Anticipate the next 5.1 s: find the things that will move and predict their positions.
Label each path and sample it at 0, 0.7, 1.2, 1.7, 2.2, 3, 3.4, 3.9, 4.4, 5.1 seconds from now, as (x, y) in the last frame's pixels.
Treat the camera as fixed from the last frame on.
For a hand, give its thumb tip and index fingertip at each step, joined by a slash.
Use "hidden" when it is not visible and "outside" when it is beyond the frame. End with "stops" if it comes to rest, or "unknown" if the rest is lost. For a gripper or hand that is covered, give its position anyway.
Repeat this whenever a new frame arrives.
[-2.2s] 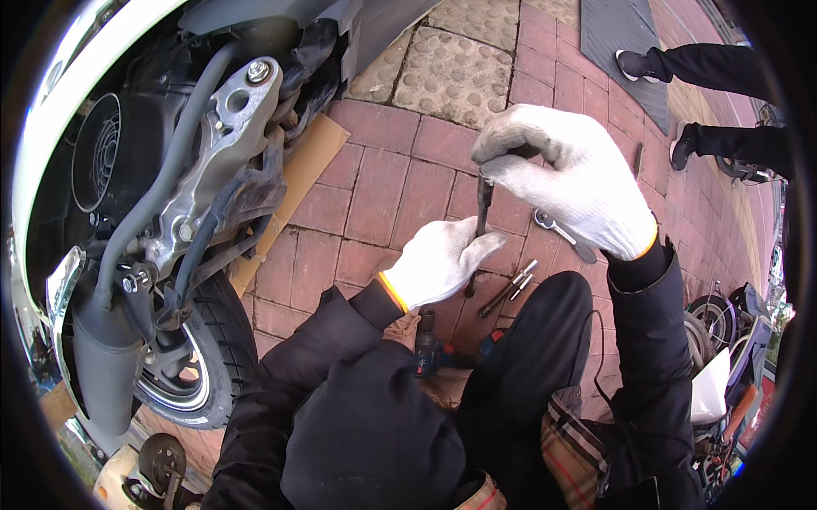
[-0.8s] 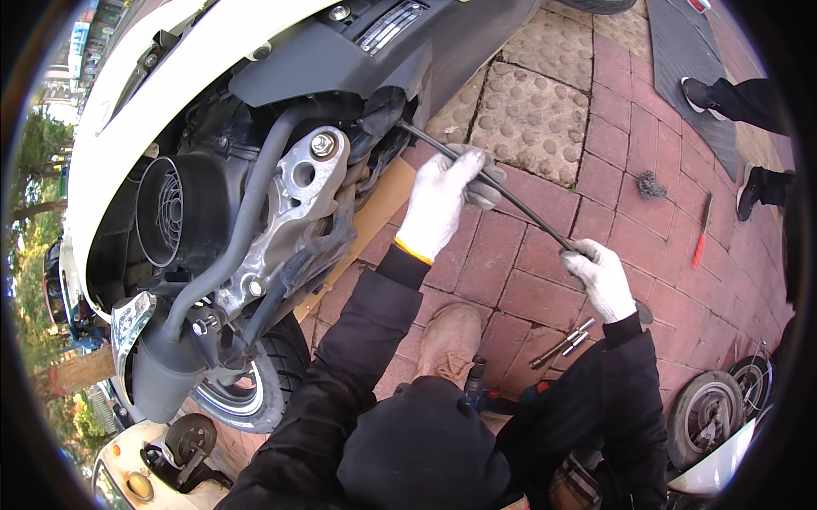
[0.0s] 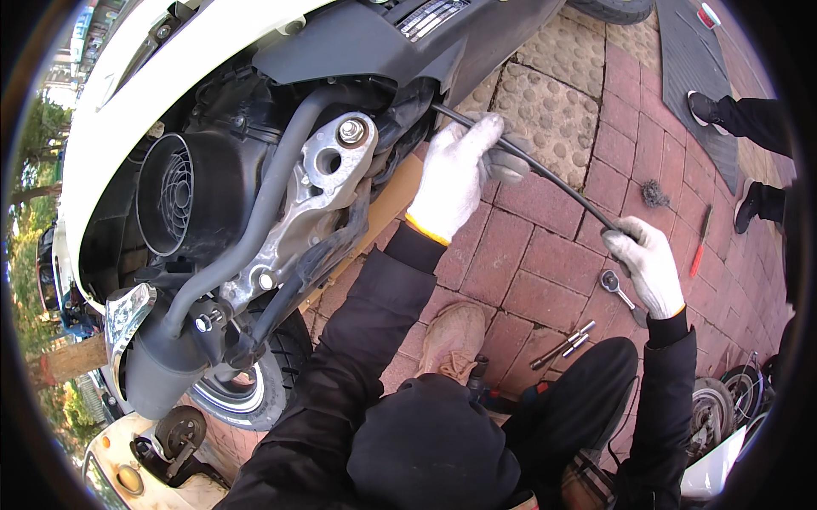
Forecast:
long black socket extension bar: (523, 157) (538, 140) (545, 142) (546, 148) (548, 148) (583, 152) (483, 112) (571, 157) stops
blue cordless impact wrench: (477, 390) (477, 390) (477, 390) (477, 390) (477, 390) (477, 390) (477, 390) (535, 362) (652, 350) (690, 307)
short wide metal socket: (481, 365) (481, 365) (481, 365) (481, 365) (481, 365) (481, 365) (481, 365) (527, 318) (619, 279) (563, 244)
left hand: (490, 120)/(506, 125) (476, 98)/(492, 101) (506, 122)/(516, 114) (527, 130)/(532, 122) (536, 135)/(545, 126) (563, 130)/(573, 133) (558, 123)/(564, 126) (567, 277)/(571, 270) (549, 248)/(539, 256) (564, 263)/(562, 232)
right hand: (611, 239)/(607, 236) (653, 202)/(642, 186) (670, 203)/(647, 193) (670, 193)/(641, 214) (675, 192)/(650, 187) (684, 275)/(673, 254) (497, 399)/(504, 383) (529, 384)/(542, 366) (599, 376)/(600, 361) (658, 327)/(655, 308)

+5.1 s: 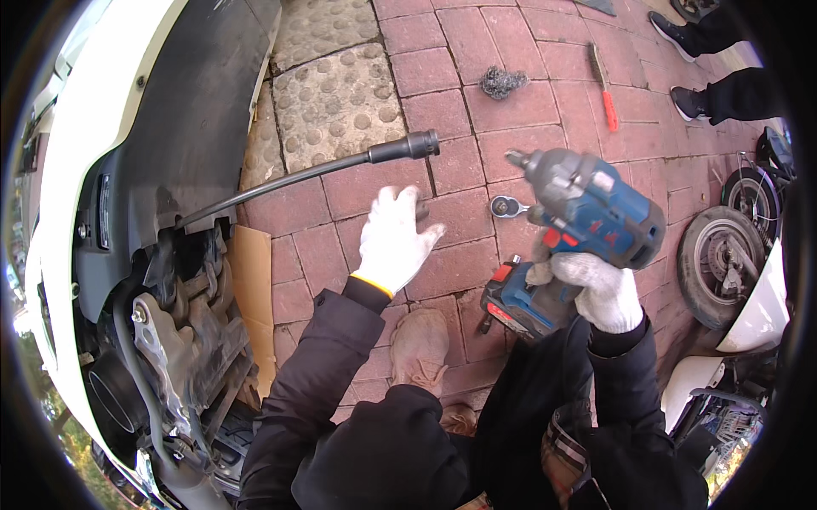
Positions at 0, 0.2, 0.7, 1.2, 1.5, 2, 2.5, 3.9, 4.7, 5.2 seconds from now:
long black socket extension bar: (309, 172) (309, 172) (295, 180) (296, 178) (296, 176) (288, 162) (296, 154) (322, 214) (323, 214) (313, 212)
blue cordless impact wrench: (595, 208) (569, 181) (536, 134) (523, 135) (523, 135) (536, 126) (556, 125) (520, 192) (525, 182) (506, 183)
short wide metal socket: (420, 210) (441, 146) stops
left hand: (435, 227)/(412, 200) (409, 202)/(386, 163) (348, 150)/(372, 131) (356, 140)/(388, 128) (359, 137)/(396, 129) (252, 167)/(281, 147) (264, 158)/(299, 149) (276, 207)/(311, 194) (274, 207)/(310, 197) (267, 203)/(298, 202)
right hand: (562, 256)/(550, 229) (542, 243)/(532, 221) (523, 197)/(512, 182) (514, 213)/(487, 181) (529, 204)/(504, 185) (543, 188)/(516, 167) (560, 183)/(530, 147) (525, 247)/(496, 219) (515, 238)/(488, 206) (500, 232)/(472, 219)

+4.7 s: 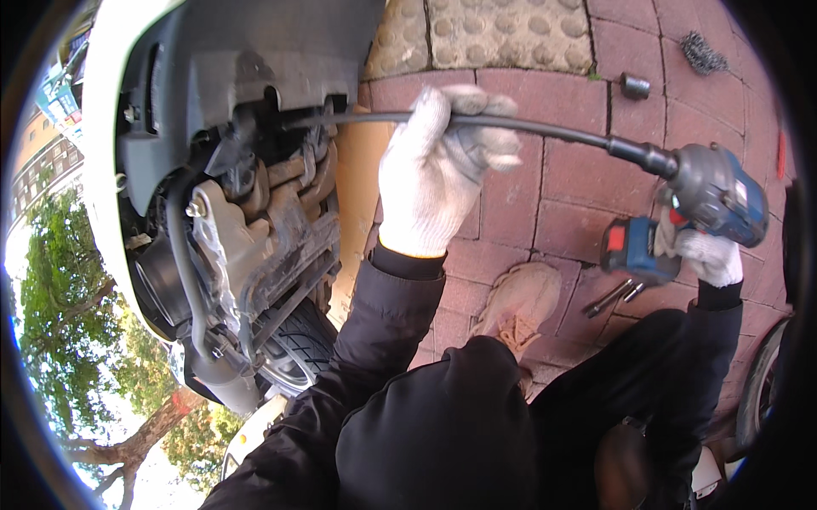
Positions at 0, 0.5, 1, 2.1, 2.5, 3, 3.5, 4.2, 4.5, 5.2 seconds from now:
long black socket extension bar: (479, 120) (470, 115) (481, 112) (487, 112) (493, 129) (488, 112) (488, 114) (502, 119) (518, 102) (470, 67)
blue cordless impact wrench: (719, 194) (697, 180) (694, 174) (708, 178) (713, 206) (714, 182) (715, 185) (756, 211) (768, 232) (769, 197)
left hand: (414, 94)/(469, 93) (403, 87)/(449, 96) (399, 83)/(441, 89) (357, 88)/(394, 92) (349, 100)/(385, 99) (343, 95)/(375, 93) (348, 94)/(382, 95) (401, 97)/(466, 95) (447, 71)/(519, 77) (357, 57)/(418, 42)
right hand: (681, 248)/(663, 191) (674, 235)/(647, 199) (663, 226)/(649, 199) (693, 242)/(657, 209) (670, 257)/(659, 205) (684, 249)/(661, 197) (685, 250)/(663, 202) (722, 271)/(702, 200) (735, 286)/(719, 220) (724, 251)/(706, 173)

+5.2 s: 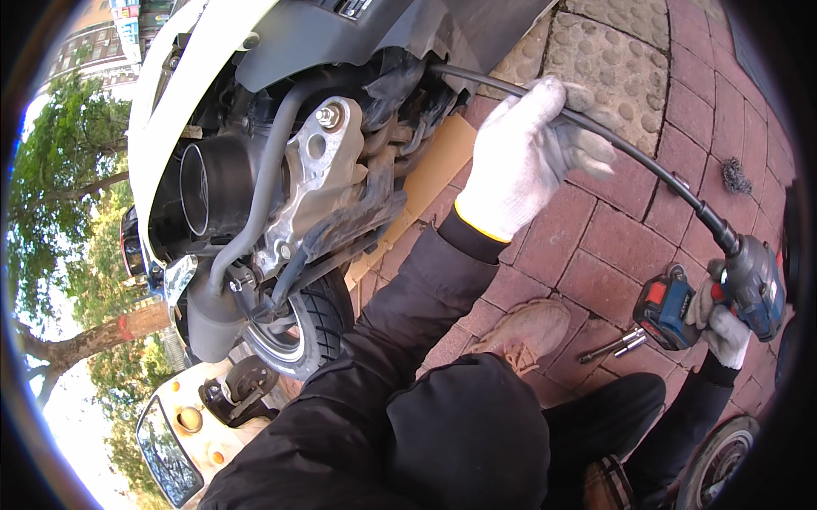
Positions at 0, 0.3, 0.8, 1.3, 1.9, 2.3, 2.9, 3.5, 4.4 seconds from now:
long black socket extension bar: (594, 126) (594, 123) (586, 104) (590, 103) (588, 101) (587, 100) (645, 239) (780, 239) hidden
blue cordless impact wrench: (754, 287) (746, 265) (757, 254) (764, 257) (762, 248) (763, 254) (755, 371) hidden (580, 391)
left hand: (542, 79)/(585, 95) (537, 73)/(579, 92) (520, 59)/(564, 79) (517, 57)/(557, 72) (517, 56)/(558, 76) (520, 55)/(564, 79) (652, 224)/(671, 245) (640, 257)/(648, 259) (632, 125)/(619, 161)
right hand: (714, 318)/(712, 262) (730, 316)/(706, 272) (734, 306)/(716, 267) (739, 297)/(722, 274) (739, 289)/(721, 266) (735, 296)/(717, 252) (725, 401)/(732, 361) (722, 397)/(724, 397) (620, 393)/(631, 344)

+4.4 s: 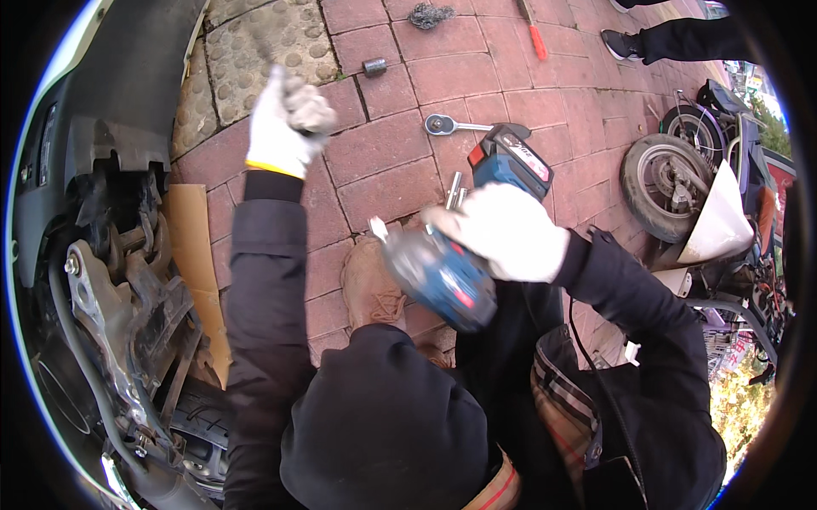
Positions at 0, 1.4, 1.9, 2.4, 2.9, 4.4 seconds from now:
blue cordless impact wrench: (440, 277) (594, 188) outside hidden hidden hidden
short rusty extension bar with socket: (453, 191) (216, 117) outside outside outside (130, 502)
left hand: (289, 65)/(292, 100) (223, 80)/(247, 88) (271, 491)/outside (177, 493)/outside (135, 454)/(131, 468) (195, 499)/(204, 488)
right hand: (479, 242)/(434, 202) (541, 275)/(530, 231) outside outside unknown

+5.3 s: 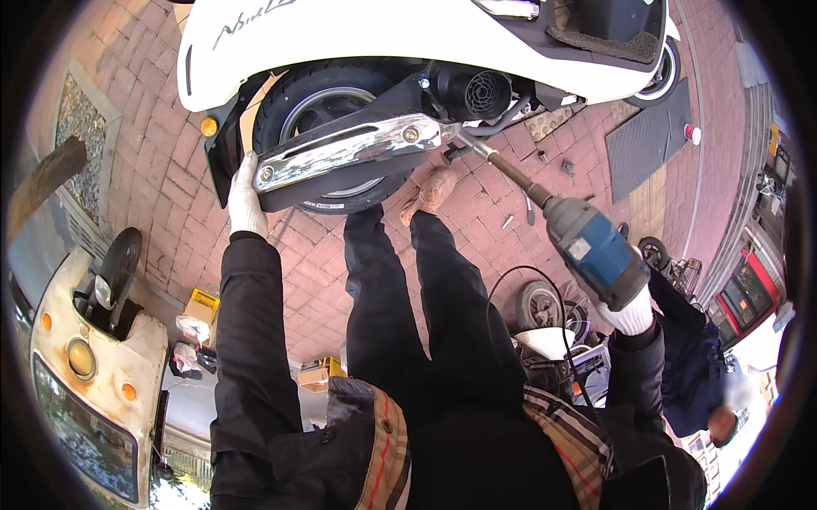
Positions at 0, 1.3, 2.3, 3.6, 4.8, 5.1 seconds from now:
blue cordless impact wrench: (595, 251) (530, 142) (516, 143) (529, 213) (569, 257) (574, 186)
short rusty extension bar with socket: (502, 164) (458, 102) (450, 101) (472, 161) (488, 183) (484, 114)
right hand: (571, 266)/(571, 239) (512, 175)/(516, 150) (510, 157)/(512, 129) (518, 237)/(521, 217) (567, 261)/(564, 234) (549, 216)/(558, 194)

